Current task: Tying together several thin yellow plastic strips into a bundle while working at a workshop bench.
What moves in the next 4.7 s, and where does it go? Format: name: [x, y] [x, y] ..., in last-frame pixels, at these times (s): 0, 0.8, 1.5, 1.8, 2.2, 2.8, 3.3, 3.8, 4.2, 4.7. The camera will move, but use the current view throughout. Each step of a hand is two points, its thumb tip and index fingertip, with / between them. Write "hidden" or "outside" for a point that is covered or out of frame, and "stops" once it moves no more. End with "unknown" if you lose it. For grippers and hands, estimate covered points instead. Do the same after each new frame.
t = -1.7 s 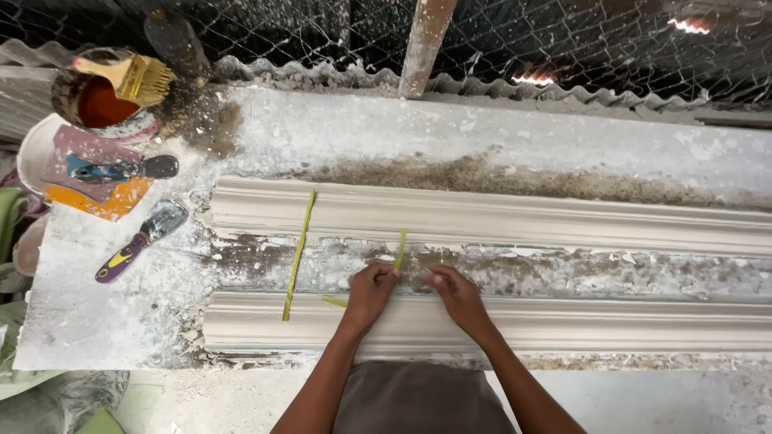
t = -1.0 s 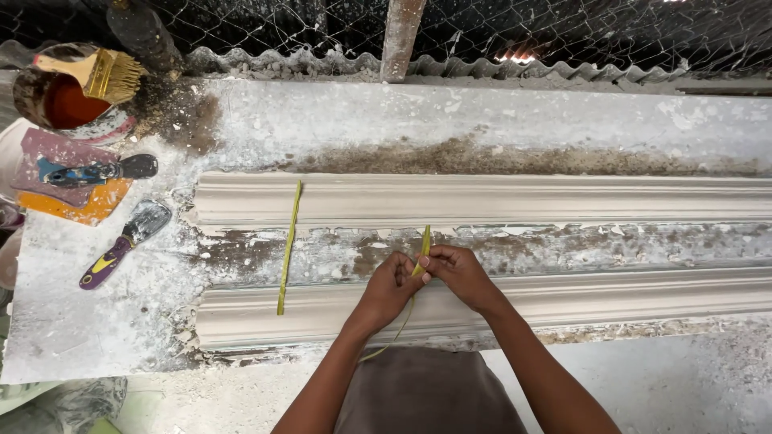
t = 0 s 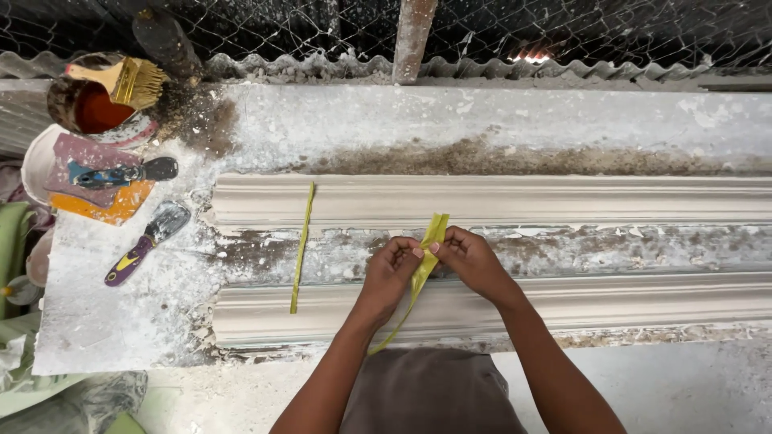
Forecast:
yellow plastic strip: [420, 277] [430, 289] [428, 292] [423, 295] [431, 261] [585, 239] [441, 274] [445, 277] [446, 275] [439, 273]
left hand: [421, 252]/[424, 249] [422, 252]/[423, 242] [417, 258]/[414, 250] [416, 259]/[412, 255] [401, 246]/[397, 248] [347, 235]/[347, 231] [386, 234]/[378, 218] [428, 254]/[430, 256] [429, 249]/[431, 244] [422, 250]/[424, 246]
right hand: [435, 247]/[430, 248] [432, 262]/[422, 249] [423, 256]/[422, 253] [420, 257]/[420, 256] [457, 249]/[455, 253] [647, 225]/[643, 221] [439, 251]/[445, 251] [429, 264]/[441, 265] [437, 252]/[432, 246] [432, 251]/[428, 250]

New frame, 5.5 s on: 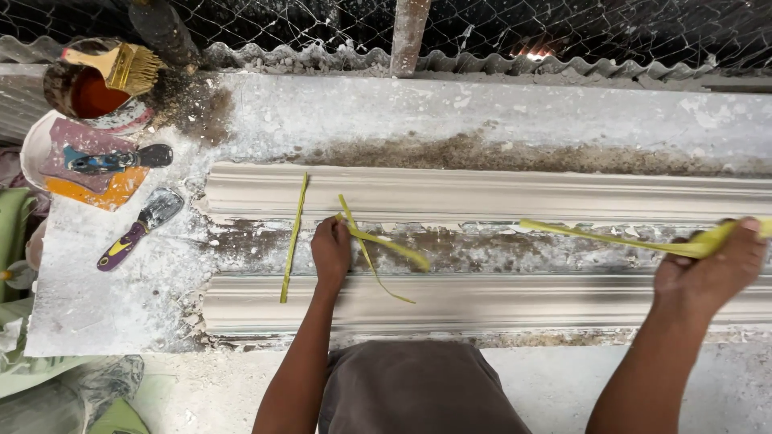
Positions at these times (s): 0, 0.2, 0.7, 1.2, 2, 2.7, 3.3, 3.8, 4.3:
yellow plastic strip: [657, 246] [557, 254] [478, 263] [467, 264] [451, 268] [460, 273] [658, 233] [534, 276] [536, 281]
yellow plastic strip: [384, 244] [353, 268] [342, 293] [358, 261] [412, 247] stops
yellow plastic strip: hidden hidden hidden hidden hidden hidden [420, 241] [451, 239] [451, 239]
left hand: [341, 222]/[340, 221] [348, 214]/[343, 205] [352, 236]/[364, 238] [354, 207]/[353, 186] [445, 236]/[442, 226] [453, 229]/[450, 224] [387, 194]/[383, 188] [557, 297]/[573, 270] [510, 238]/[521, 253]
right hand: [755, 224]/[740, 227] [586, 210]/[584, 209] [482, 228]/[480, 224] [465, 229]/[463, 225] [454, 236]/[447, 232] [467, 238]/[462, 239] [710, 221]/[705, 225] [538, 213]/[541, 226] [545, 219]/[531, 232]

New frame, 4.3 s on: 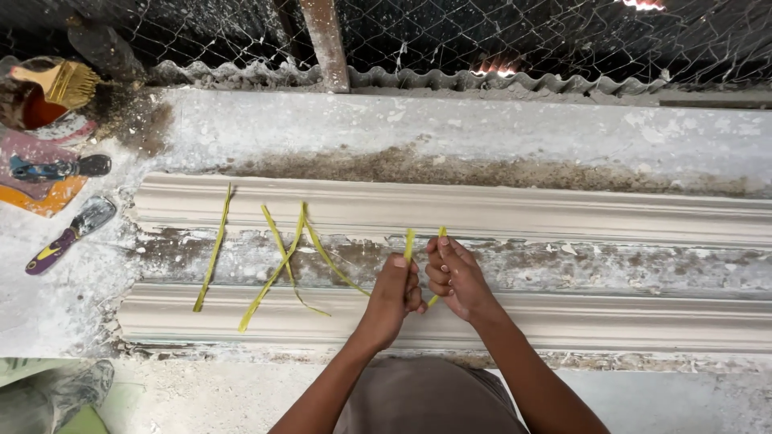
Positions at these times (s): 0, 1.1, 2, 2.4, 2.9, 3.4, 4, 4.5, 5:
yellow plastic strip: [429, 301] [433, 272] [445, 229] [431, 235] [417, 273] [433, 272] [435, 270] [426, 262] [423, 259]
left hand: [399, 257]/[414, 273] [405, 268]/[428, 241] [416, 263]/[416, 264] [425, 278]/[422, 269] [439, 321]/[439, 323] [425, 267]/[426, 275] [429, 266]/[430, 268] [420, 269]/[424, 261] [417, 262]/[422, 262]
right hand: [447, 238]/[434, 251] [427, 255]/[423, 266] [428, 252]/[411, 246] [432, 251]/[427, 260] [438, 311]/[427, 306] [429, 274]/[434, 271] [437, 274]/[450, 272] [435, 265]/[432, 260] [427, 267]/[422, 252]

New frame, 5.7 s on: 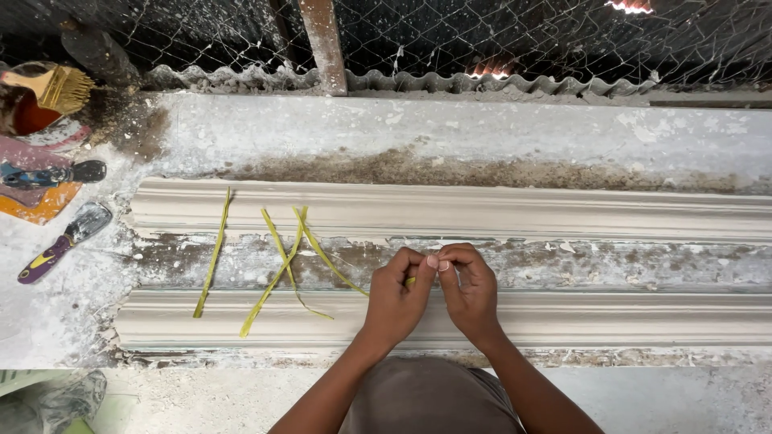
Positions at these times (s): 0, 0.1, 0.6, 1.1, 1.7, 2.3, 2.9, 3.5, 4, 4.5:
yellow plastic strip: [422, 277] [428, 269] [435, 263] [437, 265] [429, 269] [442, 264] [441, 273] [442, 266] [413, 273] [439, 265]
left hand: [434, 261]/[430, 273] [434, 272]/[428, 272] [439, 273]/[433, 249] [418, 268]/[422, 273] [418, 277]/[429, 272] [426, 270]/[435, 267] [427, 295]/[435, 306] [407, 274]/[426, 281] [407, 254]/[399, 255] [405, 271]/[421, 276]
right hand: [442, 264]/[441, 259] [443, 264]/[440, 259] [462, 254]/[460, 252] [447, 271]/[437, 273] [453, 267]/[443, 265] [475, 265]/[473, 270] [459, 254]/[459, 262] [475, 251]/[476, 257] [429, 294]/[438, 292] [462, 251]/[464, 257]

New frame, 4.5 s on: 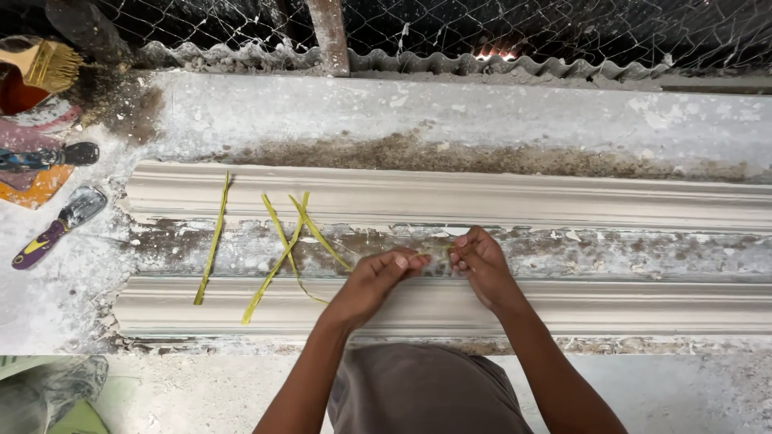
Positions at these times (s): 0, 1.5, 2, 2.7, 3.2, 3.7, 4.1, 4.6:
yellow plastic strip: [439, 253] [394, 202] stops
yellow plastic strip: [326, 246] [326, 246] [317, 230] [356, 313] [276, 299] [258, 293] [251, 280] [298, 263]
left hand: [405, 259]/[421, 265] [365, 241]/[367, 233] [343, 241]/[331, 228] [359, 326]/[386, 315] [336, 291]/[352, 301] [325, 291]/[342, 295] [317, 289]/[335, 290] [248, 263]/[251, 239]
right hand: [462, 239]/[465, 245] [482, 246]/[476, 238] [458, 254]/[452, 246] [423, 220]/[417, 228] [359, 245]/[340, 250] [339, 248]/[325, 252] [342, 243]/[326, 250] [370, 219]/[357, 230]

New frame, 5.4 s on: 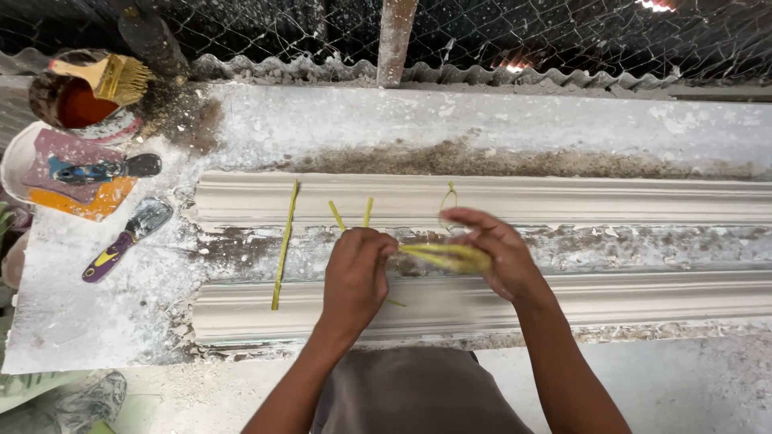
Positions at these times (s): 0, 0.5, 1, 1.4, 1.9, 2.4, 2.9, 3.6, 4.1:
yellow plastic strip: [440, 253] [444, 231] [434, 232] [411, 267] [408, 292] [423, 290] [415, 296] [399, 284] [388, 263]
left hand: [388, 258]/[398, 251] [414, 257]/[415, 257] [419, 282]/[415, 272] [431, 323]/[435, 321] [435, 328]/[441, 341] [443, 337]/[444, 342] [444, 338]/[440, 349] [438, 332]/[425, 341] [420, 302]/[422, 307]
right hand: [461, 245]/[438, 228] [424, 249]/[404, 243] [426, 251]/[418, 245] [434, 309]/[427, 311] [440, 328]/[433, 330] [434, 321]/[447, 331] [443, 337]/[444, 336] [427, 322]/[417, 322] [429, 296]/[425, 297]

